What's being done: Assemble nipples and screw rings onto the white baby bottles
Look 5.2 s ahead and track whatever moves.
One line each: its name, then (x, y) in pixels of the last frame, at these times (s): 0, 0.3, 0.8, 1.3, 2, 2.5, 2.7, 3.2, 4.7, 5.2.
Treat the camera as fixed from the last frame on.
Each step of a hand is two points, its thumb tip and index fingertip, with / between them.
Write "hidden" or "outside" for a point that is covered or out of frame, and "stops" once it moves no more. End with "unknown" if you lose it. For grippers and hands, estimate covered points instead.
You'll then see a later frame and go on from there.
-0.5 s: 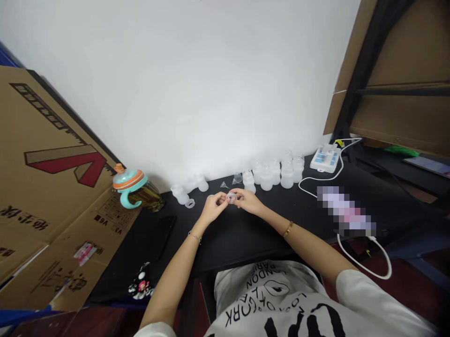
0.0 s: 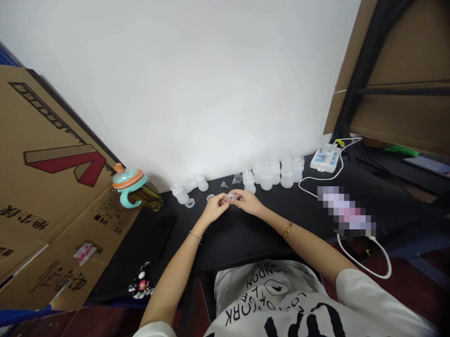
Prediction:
right hand: (233, 201)/(227, 197) (232, 201)/(227, 197) (233, 201)/(228, 196) (232, 200)/(232, 188) (233, 201)/(229, 199) stops

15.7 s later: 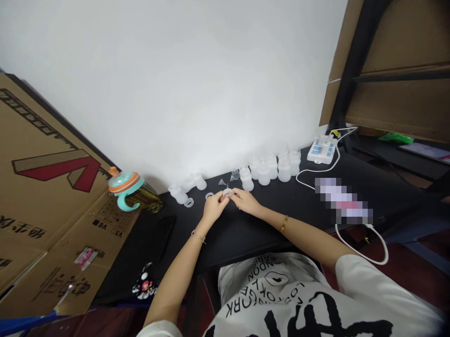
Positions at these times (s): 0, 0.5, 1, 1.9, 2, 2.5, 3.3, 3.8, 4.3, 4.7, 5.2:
left hand: (228, 196)/(224, 203) (228, 196)/(225, 203) (228, 195)/(225, 202) (227, 197)/(225, 202) (227, 198)/(224, 203) (228, 197)/(224, 203) (226, 195)/(225, 198) (227, 197)/(225, 199) (229, 196)/(228, 197) (233, 188)/(232, 194) (231, 190)/(231, 195)

